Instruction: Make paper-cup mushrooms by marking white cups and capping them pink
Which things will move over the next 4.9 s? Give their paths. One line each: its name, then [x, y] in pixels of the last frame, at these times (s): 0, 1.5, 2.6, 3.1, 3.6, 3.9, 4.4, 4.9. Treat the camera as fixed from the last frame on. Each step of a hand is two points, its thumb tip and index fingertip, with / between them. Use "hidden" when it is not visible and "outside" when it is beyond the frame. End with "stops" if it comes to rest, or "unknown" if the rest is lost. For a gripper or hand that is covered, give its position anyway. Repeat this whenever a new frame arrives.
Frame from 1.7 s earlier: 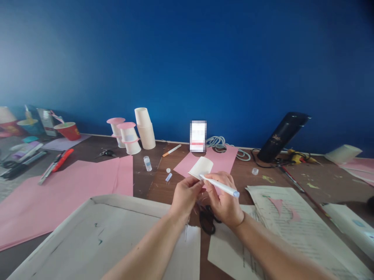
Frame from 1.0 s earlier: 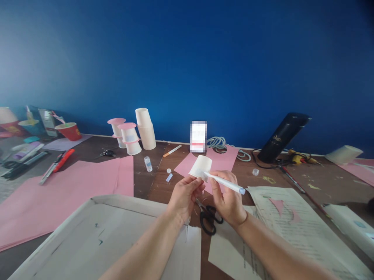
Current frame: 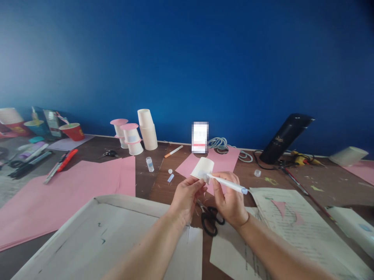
white paper cup with blue marking: [203, 168] [203, 167] [201, 167] [210, 170] [210, 172] [203, 168] stops
white marker with light blue end: [227, 183] [228, 183] [228, 185] [232, 174] [229, 174] [234, 177] [227, 186] [226, 183]
left hand: [207, 179]/[206, 180] [201, 178]/[200, 179] [199, 177]/[199, 178] [201, 180]/[201, 179] [208, 182]/[208, 181] [203, 179]/[203, 182] stops
right hand: [215, 181]/[212, 176] [215, 181]/[212, 177] [215, 182]/[213, 175] [224, 166]/[219, 166] [219, 168]/[217, 167] [228, 174]/[224, 162] [219, 182]/[214, 171] [214, 182]/[214, 176]

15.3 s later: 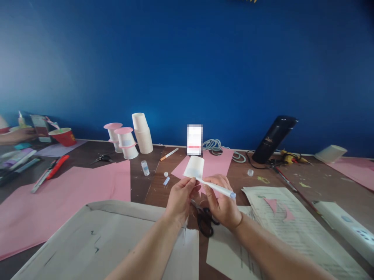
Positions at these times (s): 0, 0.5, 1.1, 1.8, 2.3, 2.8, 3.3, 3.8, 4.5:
white marker with light blue end: [216, 187] [217, 185] [217, 185] [216, 186] [216, 186] [216, 185] [223, 184] [218, 185] [219, 184]
left hand: [198, 177]/[200, 179] [198, 178]/[200, 180] [201, 181]/[203, 183] [199, 183]/[201, 190] [198, 185]/[202, 190] [197, 185]/[204, 189] [200, 182]/[202, 188] [202, 180]/[203, 184] [201, 183]/[202, 190]

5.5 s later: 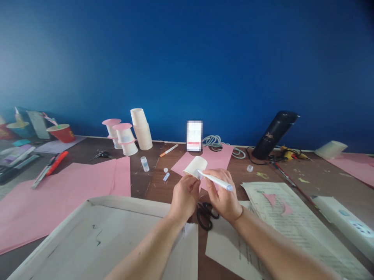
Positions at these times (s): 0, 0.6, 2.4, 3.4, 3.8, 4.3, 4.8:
white paper cup with blue marking: [196, 166] [196, 166] [210, 166] [199, 166] [203, 170] [203, 170] [204, 173]
white marker with light blue end: [215, 180] [218, 180] [230, 171] [226, 171] [223, 168] [223, 170] [225, 171]
left hand: [198, 181]/[203, 189] [199, 180]/[202, 188] [207, 180]/[211, 179] [188, 174]/[185, 178] [192, 175]/[191, 177] [192, 176]/[193, 175] [194, 180]/[195, 184]
right hand: [208, 180]/[203, 174] [209, 179]/[205, 174] [220, 160]/[212, 160] [219, 164]/[217, 160] [213, 166]/[213, 161] [214, 168]/[214, 163] [215, 173]/[214, 164]

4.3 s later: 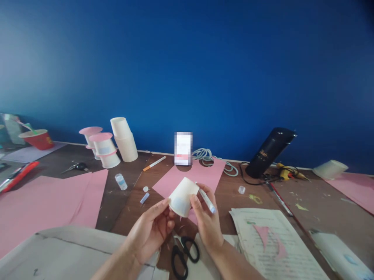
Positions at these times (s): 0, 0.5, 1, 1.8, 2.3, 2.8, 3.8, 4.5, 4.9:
white paper cup with blue marking: [183, 197] [184, 201] [186, 198] [184, 194] [184, 194] [178, 190] [181, 184] [187, 172] [189, 174]
white marker with light blue end: [206, 199] [208, 200] [207, 200] [202, 195] [202, 198] [210, 195] [216, 208] [203, 204] [216, 194]
left hand: [169, 204]/[172, 202] [171, 209]/[171, 216] [173, 209]/[175, 214] [174, 200]/[173, 204] [172, 202]/[174, 204] [168, 203]/[170, 202] [170, 196]/[172, 195] [179, 183]/[181, 182] [178, 183]/[181, 183]
right hand: [194, 196]/[198, 187] [196, 203]/[198, 188] [198, 198]/[198, 187] [194, 192]/[195, 183] [192, 192]/[193, 186] [201, 190]/[201, 181] [205, 200]/[202, 198] [195, 197]/[191, 191] [208, 186]/[208, 179]

